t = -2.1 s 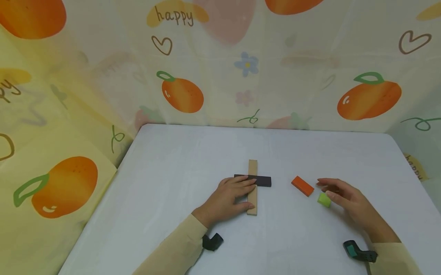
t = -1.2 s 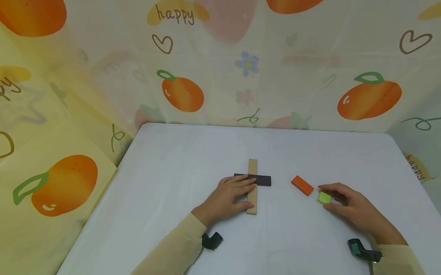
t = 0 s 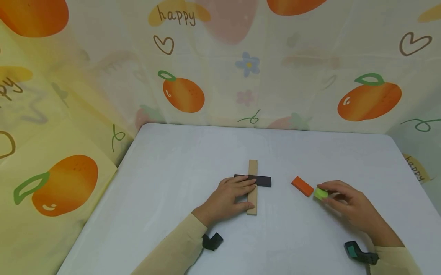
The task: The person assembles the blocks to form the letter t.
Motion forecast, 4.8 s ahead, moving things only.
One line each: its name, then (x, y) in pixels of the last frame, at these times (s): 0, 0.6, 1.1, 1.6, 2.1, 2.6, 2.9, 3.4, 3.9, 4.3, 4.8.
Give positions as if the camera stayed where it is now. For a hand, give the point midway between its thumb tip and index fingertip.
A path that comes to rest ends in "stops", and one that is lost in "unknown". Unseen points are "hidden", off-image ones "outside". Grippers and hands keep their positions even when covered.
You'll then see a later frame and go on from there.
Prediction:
small green square block: (320, 194) (306, 200) (282, 212) (267, 221) (263, 222) (260, 221) (257, 222) stops
right hand: (315, 193) (300, 198) (276, 211) (259, 219) (258, 220) stops

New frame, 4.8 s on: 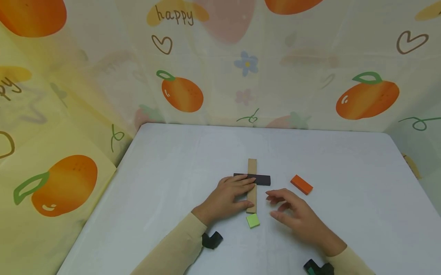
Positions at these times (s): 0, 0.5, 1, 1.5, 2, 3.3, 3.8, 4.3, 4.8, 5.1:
orange rectangular block: (301, 184) (301, 184) (301, 184) (301, 184) (301, 184) (301, 185) (290, 195) (279, 208) (275, 220) (274, 226)
right hand: (264, 202) (281, 188) (296, 180) (308, 176) (301, 177) (297, 185) (285, 195) (274, 208) (269, 221) (265, 226)

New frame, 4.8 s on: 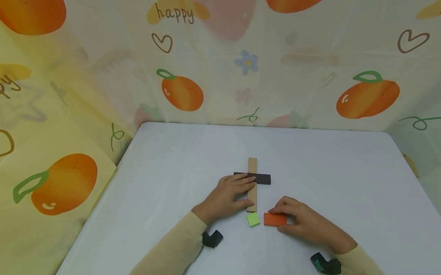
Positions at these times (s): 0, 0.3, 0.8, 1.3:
orange rectangular block: (275, 219) (274, 225) (272, 229) (272, 229)
right hand: (269, 220) (265, 225) (263, 229) (262, 230)

